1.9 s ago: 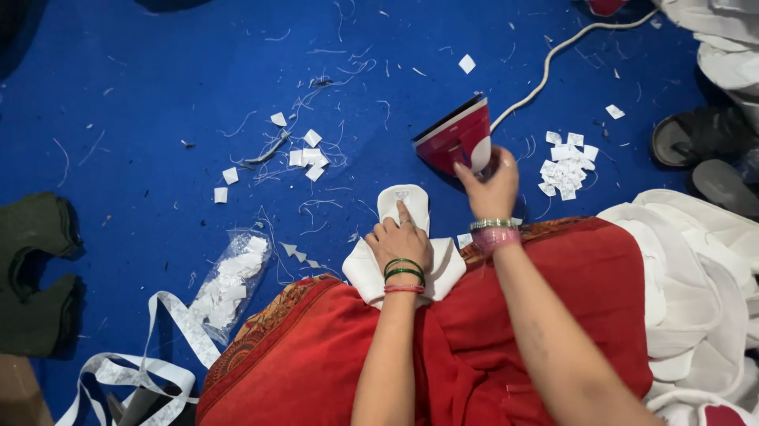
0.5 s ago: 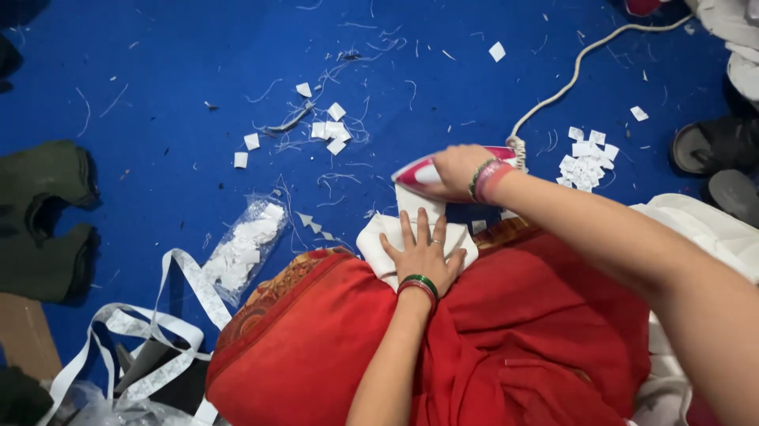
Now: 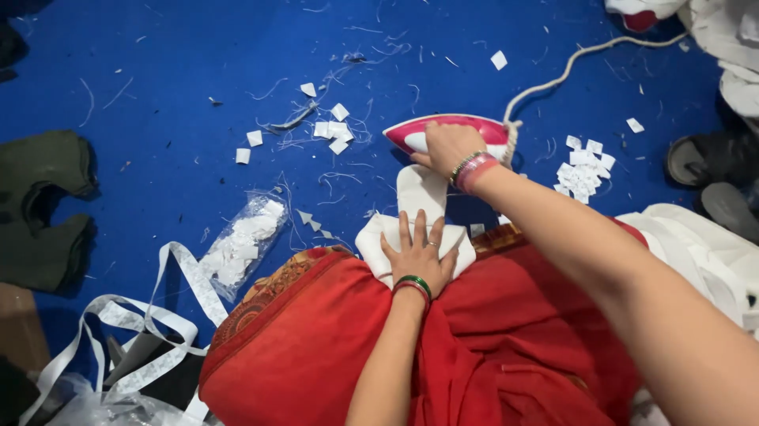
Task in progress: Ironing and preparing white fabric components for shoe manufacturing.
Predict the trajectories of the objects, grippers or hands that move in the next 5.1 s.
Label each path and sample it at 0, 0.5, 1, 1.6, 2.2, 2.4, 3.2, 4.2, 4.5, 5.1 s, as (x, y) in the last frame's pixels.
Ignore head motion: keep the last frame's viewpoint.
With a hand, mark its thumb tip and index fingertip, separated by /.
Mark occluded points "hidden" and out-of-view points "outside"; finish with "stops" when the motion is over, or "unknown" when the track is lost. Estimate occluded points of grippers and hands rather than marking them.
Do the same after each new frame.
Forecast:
pink and white electric iron: (448, 137) (440, 170) (439, 131) (475, 113) (485, 105) stops
white fabric shoe upper: (416, 237) (415, 239) (418, 241) (418, 242) (417, 246) (417, 246) outside hidden hidden hidden
white fabric shoe upper: hidden hidden hidden hidden hidden hidden hidden outside (473, 198) (465, 250)
left hand: (456, 251)/(439, 218) (455, 252)/(440, 220) (457, 250)/(437, 220) (446, 221)/(417, 192) (450, 245)/(433, 224) (451, 246)/(434, 225) outside (581, 225)/(602, 162) (444, 209)/(404, 156) (444, 246)/(432, 255)
right hand: (413, 161)/(436, 142) (410, 175)/(434, 159) (411, 136)/(439, 120) (476, 129)/(497, 117) (421, 193)/(424, 188) (431, 190)/(427, 185) (648, 227)/(648, 214) (722, 215)/(722, 202) (529, 201)/(568, 144) (506, 224)/(499, 196)

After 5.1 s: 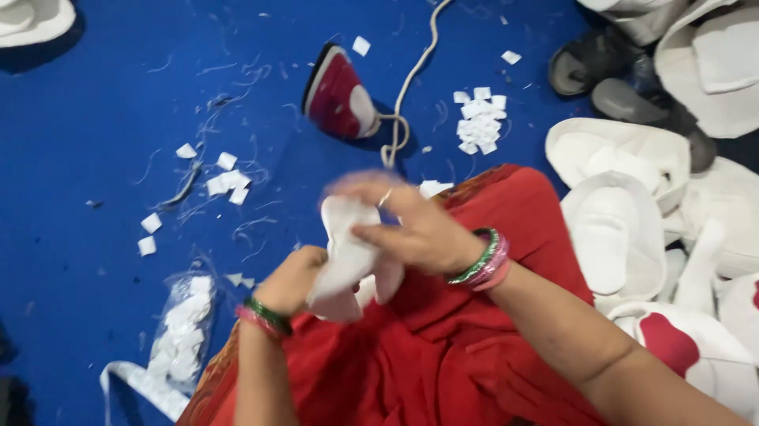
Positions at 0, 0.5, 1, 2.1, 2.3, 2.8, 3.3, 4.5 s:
pink and white electric iron: (339, 97) (339, 97) (339, 97) (339, 97) (339, 97) (339, 97) (331, 106) (332, 185)
white fabric shoe upper: (353, 260) (354, 241) (350, 240) (348, 253) (345, 259) stops
left hand: (344, 259)/(341, 270) (336, 221)/(316, 204) (337, 224)/(329, 204) (356, 238)/(347, 235) (350, 235)/(334, 219) (347, 229)/(320, 212) (350, 229)/(320, 210) (393, 252)/(355, 225)
right hand: (356, 231)/(345, 204) (394, 237)/(389, 232) (466, 139)/(471, 129) (336, 190)/(322, 180) (321, 192)/(302, 181) (322, 198)/(306, 186) (341, 135)/(361, 108) (302, 209)/(312, 173)

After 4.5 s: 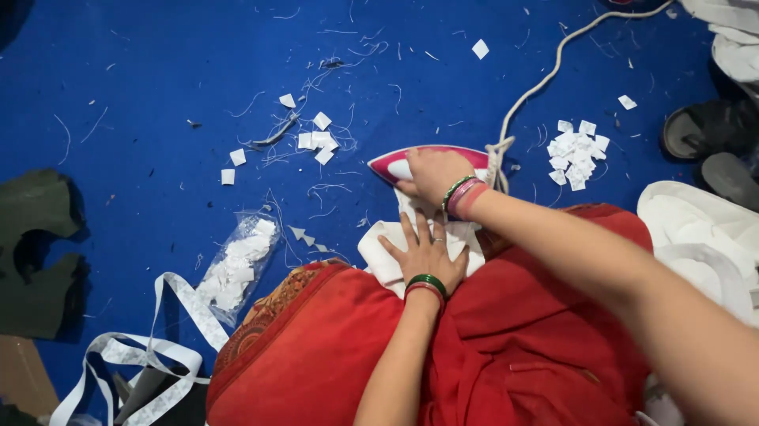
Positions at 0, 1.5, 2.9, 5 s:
pink and white electric iron: (429, 168) (466, 173) (471, 95) (471, 95)
left hand: (467, 251)/(437, 213) (470, 249)/(440, 211) (456, 228)/(430, 199) (464, 212)/(469, 191)
right hand: (398, 180)/(417, 150) (437, 188)/(456, 160) (462, 147)/(467, 133) unknown

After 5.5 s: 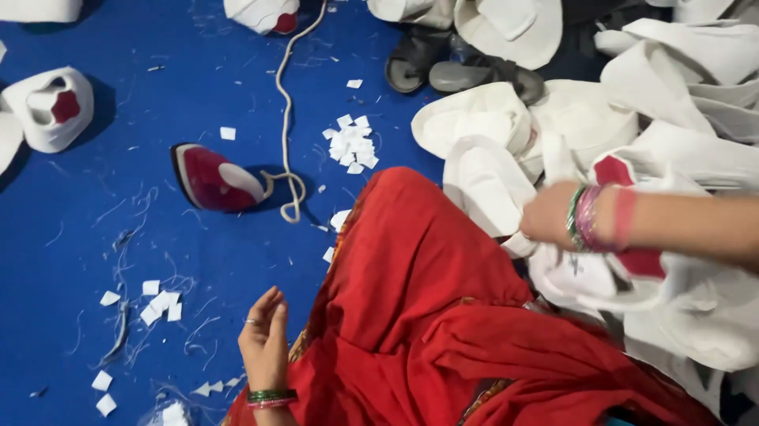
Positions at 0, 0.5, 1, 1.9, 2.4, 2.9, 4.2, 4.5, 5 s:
white fabric shoe upper: (593, 258) (340, 311) (181, 345) (299, 325) (301, 338) (269, 326) (319, 305) (319, 310) (311, 315)
small white square label: hidden hidden hidden hidden hidden (187, 329) (278, 264) stops
left hand: (283, 305)/(278, 288) (276, 304)/(276, 254) (210, 371)/(176, 360) (303, 301)/(299, 315) (302, 320)/(305, 319) (196, 315)/(196, 318) (275, 266)/(274, 266) (276, 266)/(269, 263) (290, 294)/(272, 274)
right hand: (558, 227)/(544, 232) (370, 190)/(324, 243) (289, 289)/(245, 257) (311, 336)/(293, 343) (285, 314)/(257, 317) (312, 327)/(276, 325) (323, 315)/(296, 262) (320, 316)/(283, 260) (325, 305)/(283, 261)

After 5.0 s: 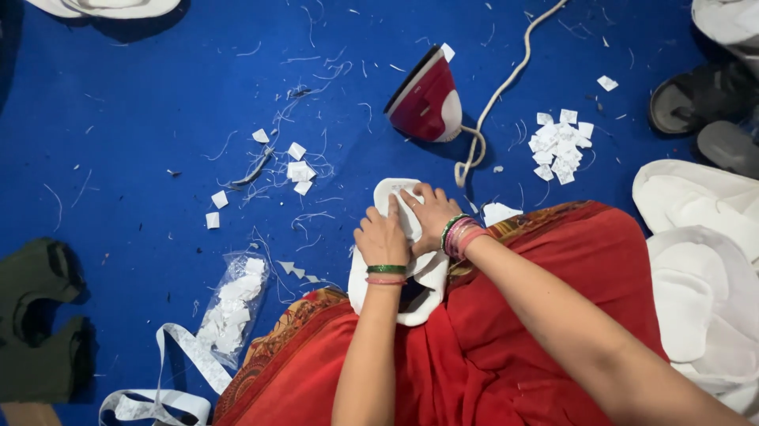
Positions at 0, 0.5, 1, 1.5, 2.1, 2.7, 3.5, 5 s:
pink and white electric iron: (426, 99) (417, 87) (425, 155) (416, 155) (461, 159) (396, 148) (402, 86) (439, 103)
white fabric shoe upper: (697, 199) (697, 199) (697, 199) (697, 199) (697, 199) (697, 199) (697, 199) outside
left hand: (394, 223)/(390, 195) (389, 218)/(386, 188) (395, 215)/(389, 191) (446, 255)/(417, 219) (443, 255)/(418, 218) (444, 255)/(418, 217) (447, 232)/(396, 192) unknown
right hand: (417, 255)/(405, 190) (420, 107)/(438, 86) (397, 188)/(405, 154) (382, 181)/(393, 141) (434, 187)/(439, 153) (368, 169)/(380, 140) (400, 91)/(427, 71) outside

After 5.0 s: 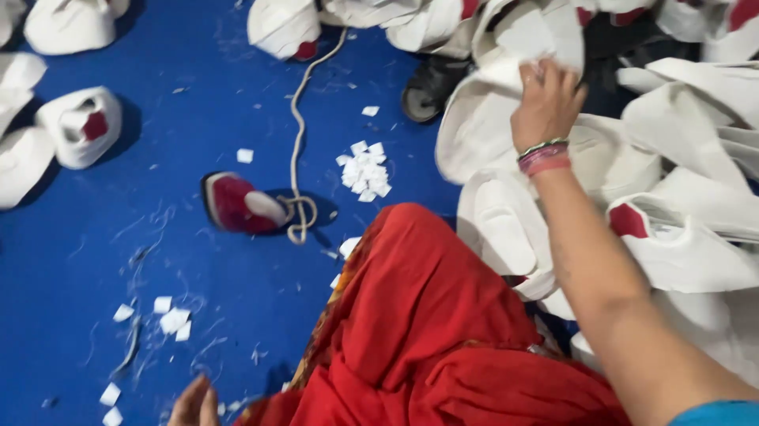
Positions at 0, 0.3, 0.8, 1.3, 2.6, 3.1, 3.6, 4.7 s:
pink and white electric iron: (243, 204) (243, 204) (243, 204) (243, 204) (243, 204) (243, 204) (243, 204) (264, 276)
white fabric shoe upper: (492, 118) hidden outside outside (240, 393) (227, 394) (237, 380) (236, 392)
small white square label: hidden hidden hidden hidden (312, 278) (253, 308) (252, 317) hidden
right hand: (530, 100)/(521, 76) (328, 182)/(271, 158) (267, 307)/(239, 324) (296, 348)/(285, 342) (314, 273)/(311, 271) (253, 306)/(237, 300) (250, 309)/(228, 305) (256, 318)/(248, 291)

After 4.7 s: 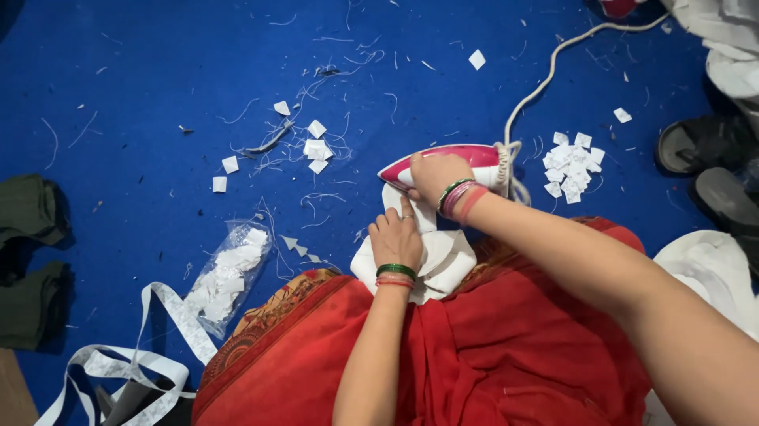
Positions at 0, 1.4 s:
pink and white electric iron: (445, 169) (427, 139)
left hand: (407, 225)/(402, 197) (457, 258)/(433, 224)
right hand: (412, 196)/(423, 170) (396, 165)/(413, 135)

